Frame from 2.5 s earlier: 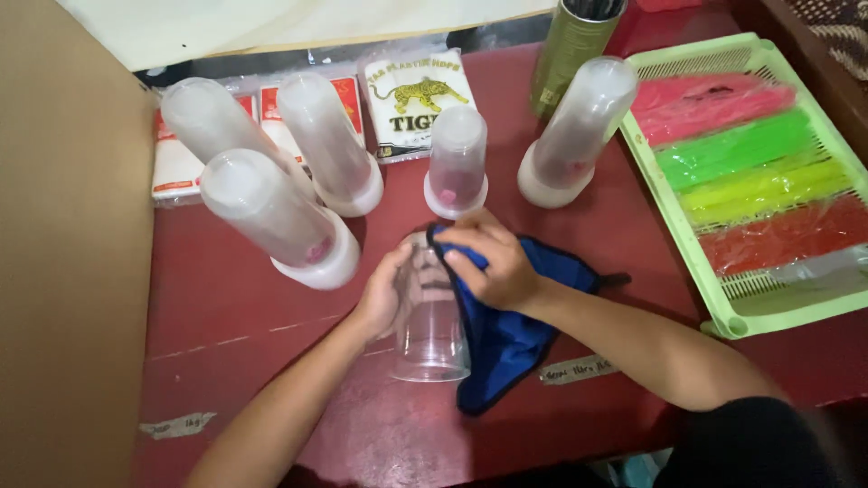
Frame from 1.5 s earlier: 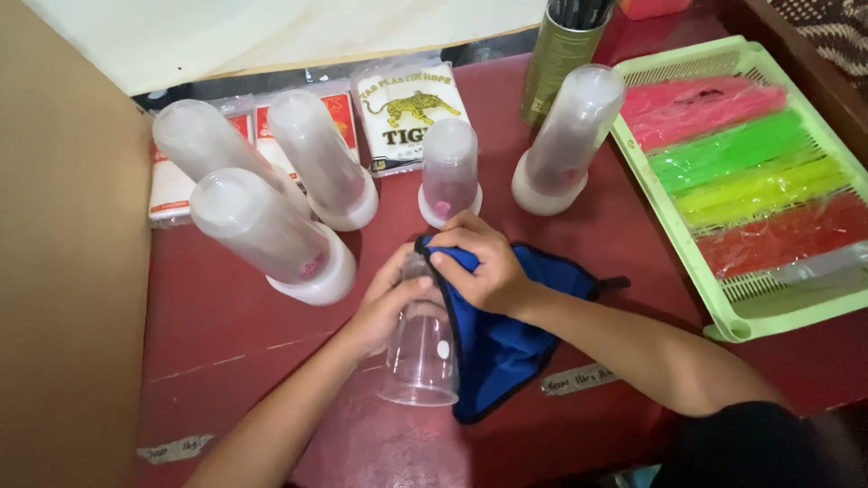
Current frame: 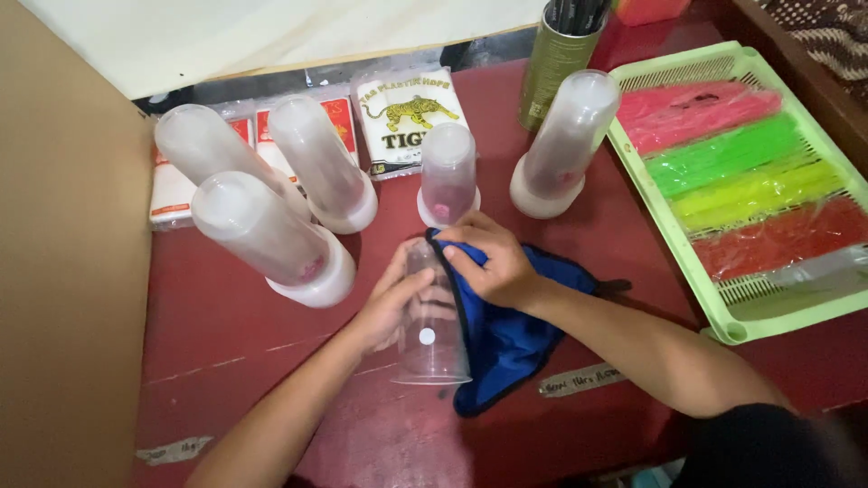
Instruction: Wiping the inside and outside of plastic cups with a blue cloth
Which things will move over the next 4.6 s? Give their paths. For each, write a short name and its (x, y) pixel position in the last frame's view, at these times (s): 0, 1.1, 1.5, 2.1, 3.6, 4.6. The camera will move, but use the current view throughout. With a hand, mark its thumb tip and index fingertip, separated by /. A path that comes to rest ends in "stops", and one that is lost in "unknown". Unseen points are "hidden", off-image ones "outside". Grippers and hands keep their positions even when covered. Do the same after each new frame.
clear plastic cup: (431, 317) (426, 305) (427, 300) (411, 292) (410, 286) (418, 285)
blue cloth with black trim: (509, 321) (509, 307) (516, 306) (510, 305) (516, 300) (517, 306)
left hand: (430, 273)/(428, 245) (408, 257)/(416, 238) (400, 258)/(417, 228) (380, 249)/(415, 237) (390, 256)/(416, 232) (398, 260)/(421, 235)
right hand: (446, 247)/(436, 239) (448, 234)/(450, 219) (435, 253)/(443, 209) (433, 276)/(419, 259) (443, 259)/(428, 240) (451, 264)/(431, 246)

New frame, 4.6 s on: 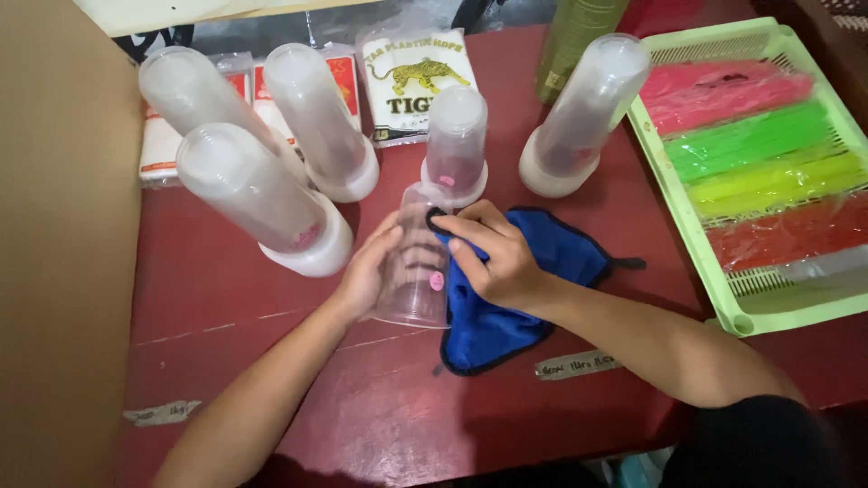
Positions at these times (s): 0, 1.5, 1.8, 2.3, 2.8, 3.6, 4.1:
blue cloth with black trim: (519, 286) (522, 288) (526, 275) (529, 272) (528, 273) (527, 273) (527, 266)
left hand: (398, 232)/(423, 207) (396, 225)/(416, 213) (401, 226)/(428, 221) (398, 229)/(424, 213) (398, 226)/(434, 218) (396, 230)/(422, 217) (423, 246)/(424, 213)
right hand: (453, 238)/(434, 218) (438, 297)/(415, 287) (446, 241)/(428, 222) (460, 219)/(447, 199) (461, 224)/(448, 204) (440, 286)/(423, 274) (457, 218)/(448, 197)

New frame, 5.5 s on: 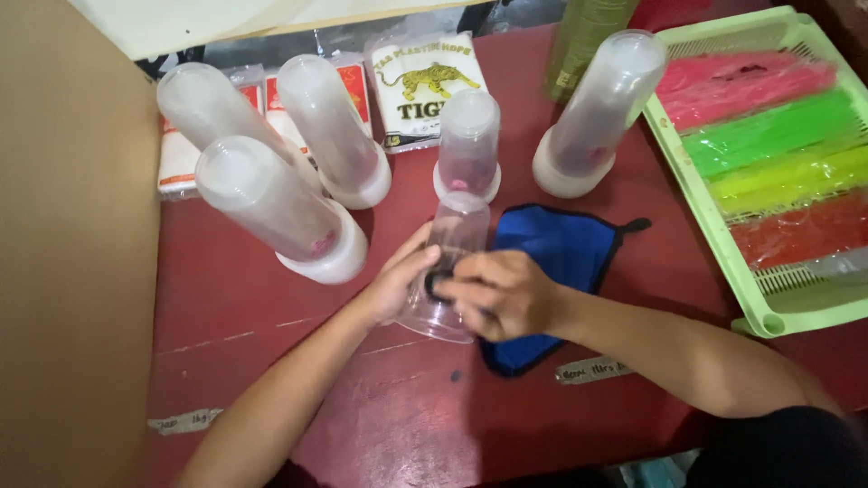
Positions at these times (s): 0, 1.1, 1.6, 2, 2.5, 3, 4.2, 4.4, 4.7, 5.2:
left hand: (431, 244)/(445, 219) (430, 242)/(450, 223) (441, 250)/(455, 225) (430, 242)/(449, 221) (456, 248)/(469, 235) (422, 242)/(442, 226) (435, 260)/(440, 212) (439, 266)/(430, 200) (420, 243)/(420, 197) (433, 263)/(416, 188)
right hand: (459, 304)/(441, 292) (470, 249)/(464, 231) (480, 216)/(472, 201) (472, 229)/(464, 208) (454, 261)/(444, 246) (456, 245)/(444, 228) (462, 257)/(447, 239) (475, 226)/(461, 206) (470, 238)/(461, 214) (486, 211)/(483, 196)

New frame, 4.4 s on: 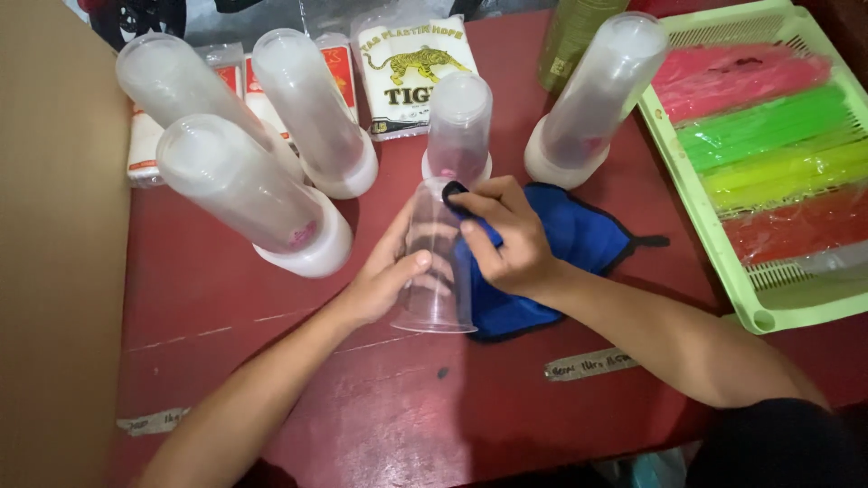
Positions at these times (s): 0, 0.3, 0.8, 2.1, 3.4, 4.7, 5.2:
clear plastic cup: (435, 259) (426, 254) (435, 260) (434, 255) (422, 246) (436, 257) (443, 256)
blue cloth with black trim: (542, 256) (543, 255) (548, 257) (557, 250) (535, 281) (539, 292) (557, 301)
left hand: (428, 259)/(419, 190) (408, 235)/(409, 186) (423, 256)/(406, 176) (460, 289)/(415, 198) (472, 268)/(444, 199) (475, 283)/(456, 203) (479, 283)/(458, 207)
right hand: (467, 218)/(453, 196) (461, 230)/(452, 205) (479, 202)/(475, 186) (474, 264)/(460, 239) (462, 250)/(443, 238) (475, 258)/(455, 273) (498, 246)/(473, 259)

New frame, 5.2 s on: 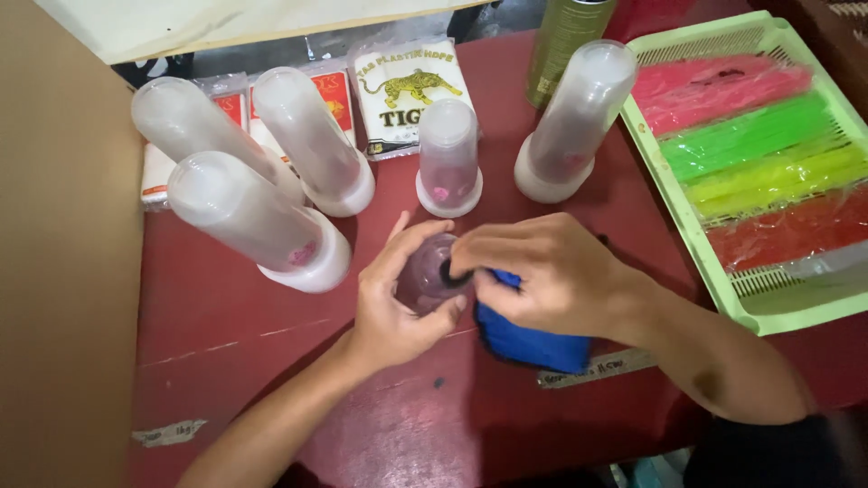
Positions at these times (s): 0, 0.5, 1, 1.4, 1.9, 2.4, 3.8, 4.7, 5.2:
clear plastic cup: (430, 274) (431, 268) (417, 266) (415, 261) (414, 264) (414, 266) (413, 268) (418, 269) (409, 264)
blue cloth with black trim: (533, 314) (534, 316) (516, 279) (512, 277) (519, 266) (520, 270) (524, 279) (522, 280) (517, 280)
left hand: (465, 298)/(442, 228) (467, 291)/(445, 219) (455, 286)/(434, 216) (444, 286)/(406, 219) (443, 292)/(409, 221) (438, 295)/(409, 224) (438, 299)/(411, 229) (443, 310)/(413, 237) (446, 298)/(394, 248)
right hand: (478, 264)/(454, 277) (474, 248)/(446, 258) (451, 246)/(422, 264) (442, 242)/(438, 230) (449, 295)/(431, 283) (451, 275)/(446, 264) (446, 276)/(442, 269) (458, 264)/(452, 255) (443, 238)/(438, 230)

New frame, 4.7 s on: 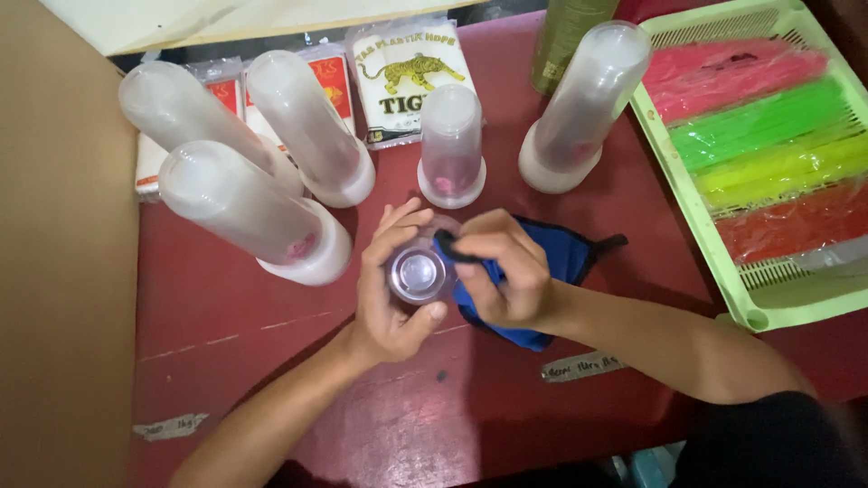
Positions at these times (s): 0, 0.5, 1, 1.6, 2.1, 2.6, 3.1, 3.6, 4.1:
clear plastic cup: (422, 264) (412, 259) (423, 264) (418, 262) (416, 255) (420, 260) (424, 244) (417, 250) (419, 259)
blue cloth with black trim: (529, 275) (523, 275) (522, 281) (519, 289) (519, 296) (518, 296) (522, 292) (519, 294) (519, 300)
left hand: (447, 306)/(416, 230) (450, 293)/(396, 242) (458, 307)/(410, 248) (457, 300)/(406, 246) (458, 293)/(396, 240) (440, 292)/(416, 225) (428, 296)/(400, 250) (437, 294)/(404, 240) (457, 308)/(409, 258)
right hand: (463, 258)/(456, 249) (447, 231)/(441, 223) (445, 265)/(441, 259) (450, 231)/(450, 219) (432, 268)/(436, 256) (442, 232)/(443, 223) (437, 273)/(428, 260) (449, 269)/(440, 244) (455, 250)/(443, 227)

